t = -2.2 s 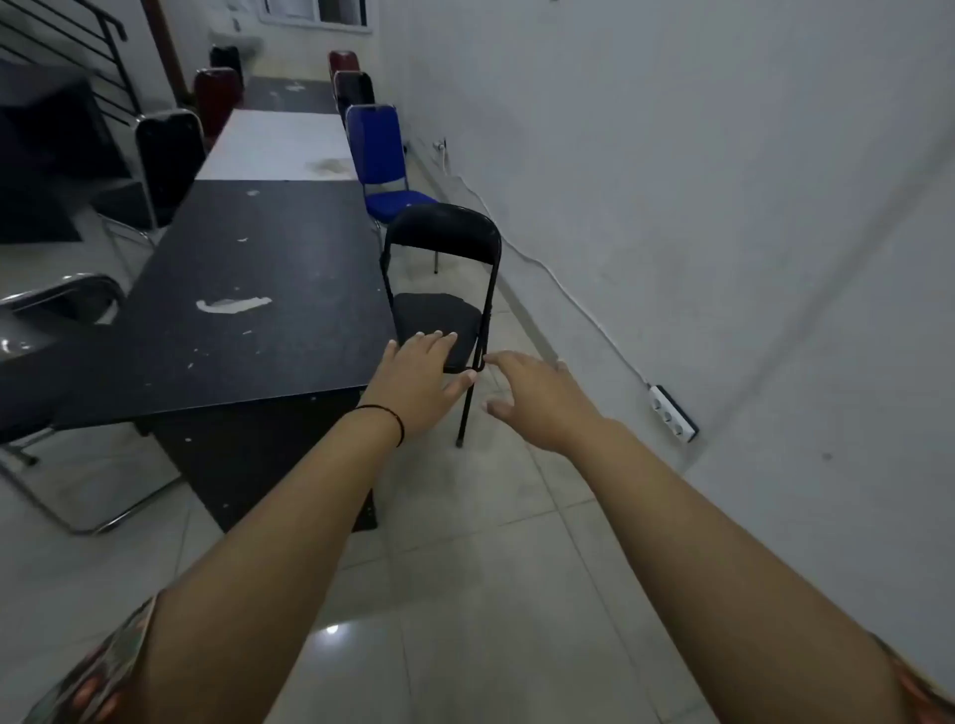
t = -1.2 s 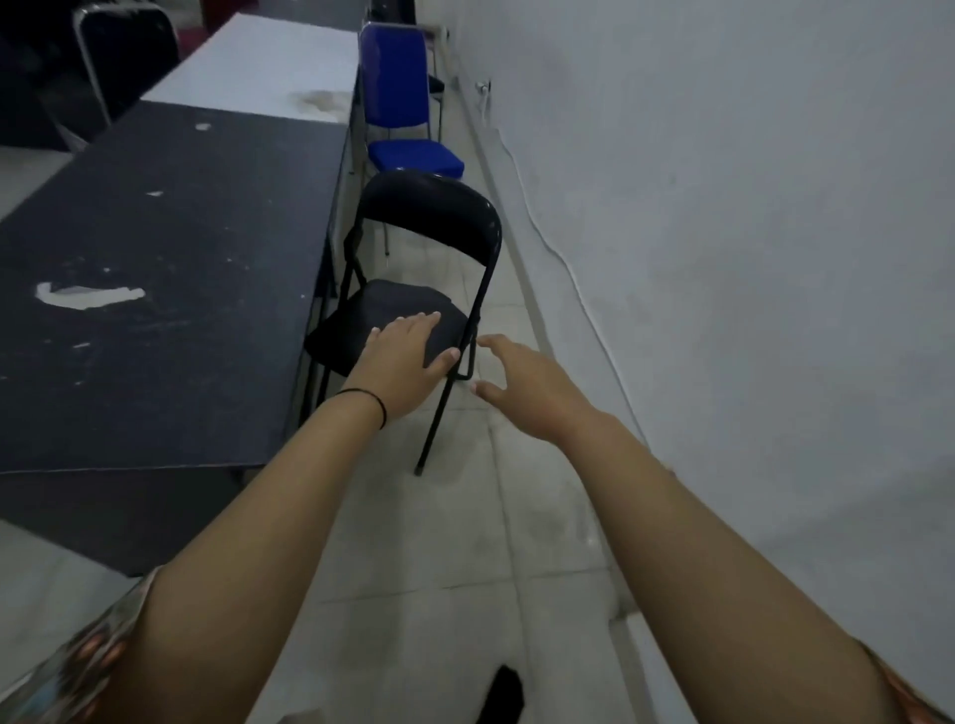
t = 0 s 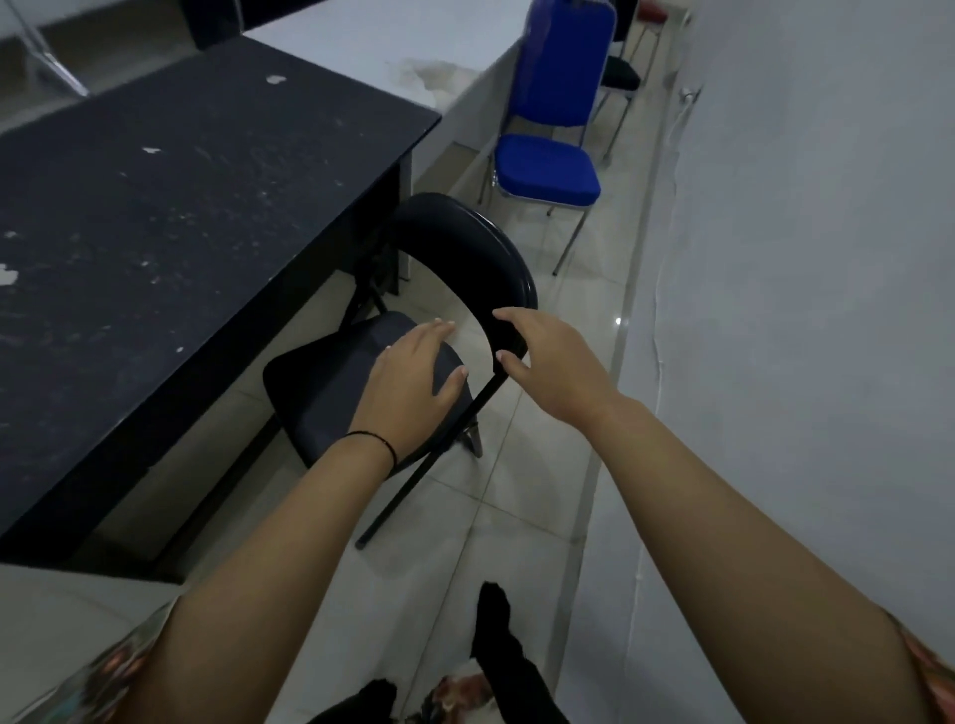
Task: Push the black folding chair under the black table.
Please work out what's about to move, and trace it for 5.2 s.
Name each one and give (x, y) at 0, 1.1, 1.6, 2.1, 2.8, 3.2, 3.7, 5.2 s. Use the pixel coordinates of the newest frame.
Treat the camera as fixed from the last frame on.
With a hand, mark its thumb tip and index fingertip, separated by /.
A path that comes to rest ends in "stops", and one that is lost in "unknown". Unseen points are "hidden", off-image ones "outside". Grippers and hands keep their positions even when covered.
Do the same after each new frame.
black folding chair: (380, 336) (400, 336) (393, 339) (393, 353) (400, 360) (384, 384) (370, 411) (343, 405)
left hand: (462, 366)/(452, 320) (546, 280)/(532, 258) (549, 260)/(521, 240) (533, 276)/(516, 253) (534, 305)/(518, 280) (510, 362)/(504, 321) (474, 420)/(483, 363) (393, 439)/(348, 422)
right hand: (499, 349)/(495, 307) (496, 210)/(475, 196) (460, 204)/(439, 200) (448, 220)/(428, 223) (459, 235)/(461, 235) (455, 269)/(461, 259) (464, 311)/(455, 297) (446, 337)/(425, 319)

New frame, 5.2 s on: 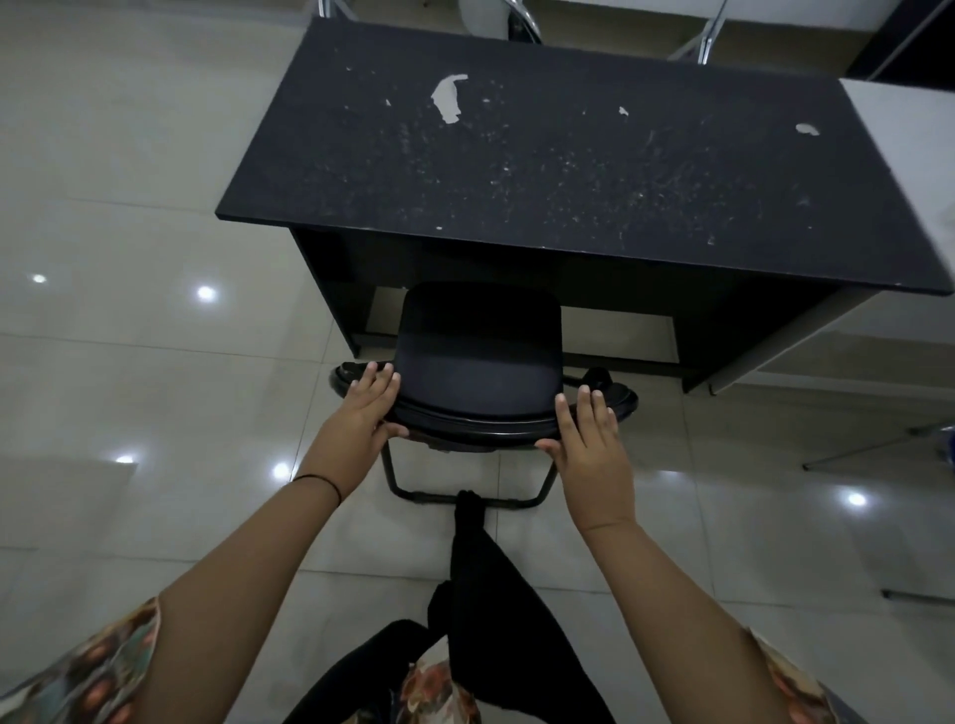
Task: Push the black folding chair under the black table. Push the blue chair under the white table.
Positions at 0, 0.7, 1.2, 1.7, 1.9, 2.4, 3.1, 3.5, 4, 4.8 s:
black folding chair: (477, 381) (484, 367) (482, 369) (614, 384) stops
left hand: (399, 423)/(395, 370) (413, 396)/(405, 344) (426, 395)/(411, 336) (566, 322)/(556, 273) (700, 306)/(695, 266) outside outside outside outside outside
right hand: (542, 429)/(564, 399) (550, 403)/(569, 378) (548, 407)/(566, 380) (649, 337)/(660, 313) (764, 334)/(770, 306) outside outside outside outside outside

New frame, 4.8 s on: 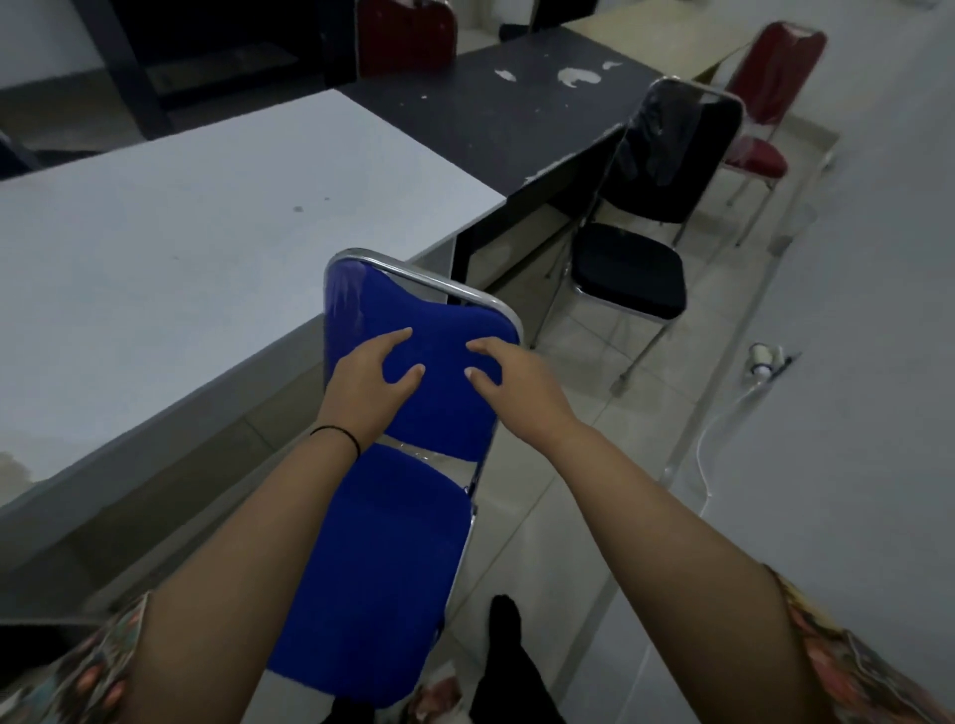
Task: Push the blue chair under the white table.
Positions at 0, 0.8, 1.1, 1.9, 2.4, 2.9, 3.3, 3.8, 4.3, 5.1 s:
blue padded chair with chrome frame: (406, 470) (406, 470) (406, 470) (376, 473) (382, 471) (384, 474) (378, 488) (359, 517) (347, 529) (375, 496)
left hand: (421, 363)/(408, 324) (416, 326)/(386, 300) (426, 303)/(388, 289) (508, 295)/(477, 280) (522, 302)/(493, 287) (550, 344)/(520, 320) (563, 415)/(536, 378) (528, 537)/(505, 496) (500, 608)/(478, 531) (528, 523)/(478, 523)
right hand: (470, 363)/(468, 335) (438, 280)/(418, 266) (418, 268)/(394, 261) (386, 262)/(374, 267) (400, 263)/(394, 261) (430, 284)/(428, 277) (459, 321)/(467, 304) (502, 377)/(480, 367) (485, 402)/(457, 393) (500, 406)/(466, 392)

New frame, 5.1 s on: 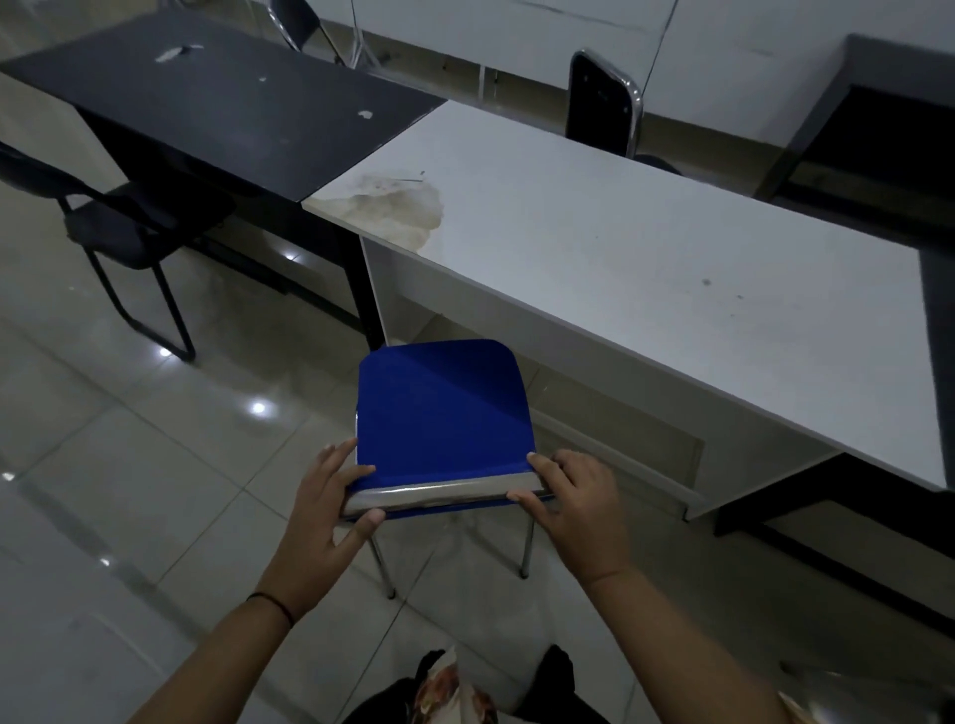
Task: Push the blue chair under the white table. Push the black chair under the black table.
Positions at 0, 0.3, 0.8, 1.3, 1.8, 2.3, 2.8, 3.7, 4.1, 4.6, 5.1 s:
blue padded chair with chrome frame: (445, 433) (465, 432) (462, 409) (452, 397) (459, 392) (478, 382) (486, 382) (571, 420) stops
left hand: (381, 513)/(381, 467) (384, 486)/(384, 456) (346, 432)/(359, 403) (324, 391)/(341, 358) (322, 375)/(342, 332) (355, 356)/(375, 314) (360, 356)/(384, 320) (531, 310)/(543, 296) (866, 404)/(878, 400) outside outside
right hand: (517, 481)/(536, 456) (518, 495)/(544, 472) (469, 461)/(506, 442) (428, 431)/(493, 385) (418, 416)/(492, 394) (448, 404)/(510, 379) (449, 399)/(495, 365) (606, 364)/(623, 346) (950, 494)/(943, 483) outside outside

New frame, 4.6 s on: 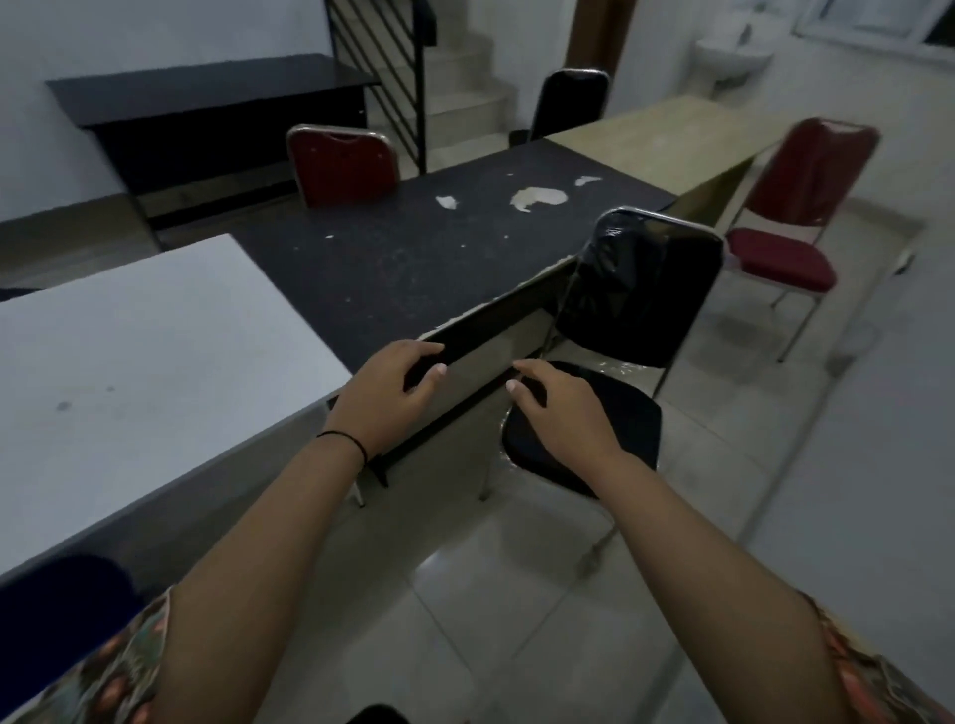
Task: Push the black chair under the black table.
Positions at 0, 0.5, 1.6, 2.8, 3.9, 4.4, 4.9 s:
left hand: (444, 363)/(445, 345) (599, 284)/(599, 271) (664, 235)/(653, 226) (682, 240)/(663, 237) (699, 237)/(686, 228) (702, 242)/(689, 233) (723, 248)/(711, 234)
right hand: (512, 380)/(512, 361) (648, 310)/(649, 303) (699, 230)/(688, 222) (678, 215)/(663, 216) (673, 206)/(640, 227) (676, 210)/(645, 226) (695, 217)/(659, 224)

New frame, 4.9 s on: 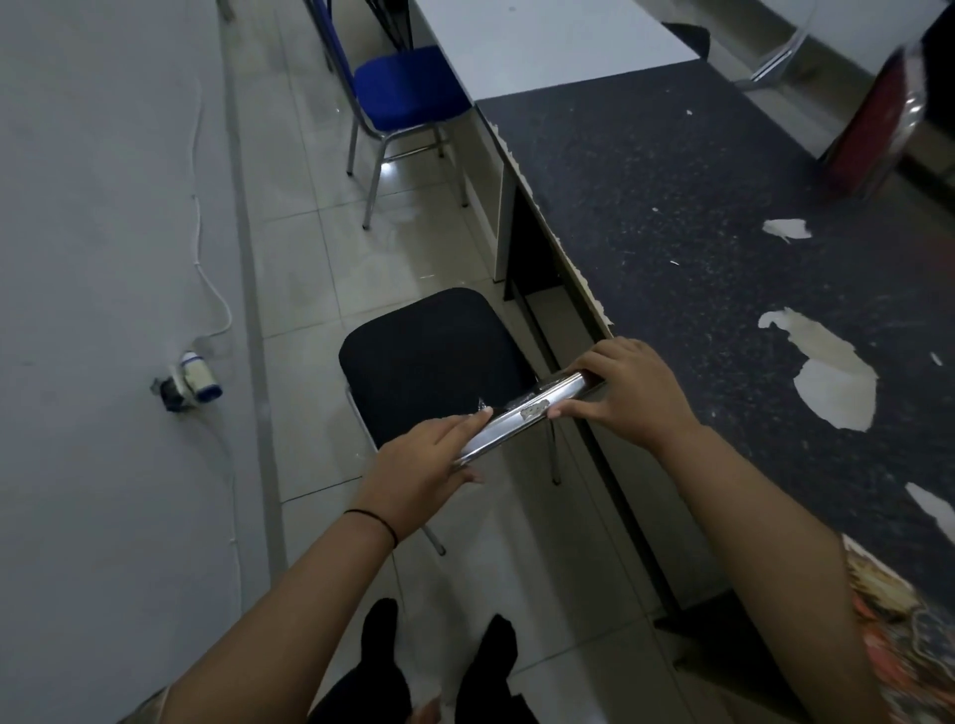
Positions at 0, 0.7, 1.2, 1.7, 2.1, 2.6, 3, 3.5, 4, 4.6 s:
black padded chair with chrome frame: (451, 381) (446, 377) (443, 376) (459, 372) (460, 373) (471, 376) (473, 367) (480, 341) (481, 344) (517, 359)
left hand: (478, 474)/(485, 404) (352, 460)/(377, 408) (293, 434)/(335, 391) (301, 384)/(337, 340) (300, 382)/(339, 347) (297, 356)/(342, 329) (299, 311)/(345, 294) (314, 246)/(354, 229) (311, 243)/(349, 228) (368, 252)/(405, 233)
right hand: (547, 409)/(580, 380) (439, 434)/(494, 421) (377, 433)/(443, 434) (416, 426)/(440, 392) (426, 424)/(440, 389) (394, 416)/(418, 393) (369, 381)/(399, 369) (362, 320)/(384, 296) (355, 317)/(373, 293) (396, 338)/(422, 313)

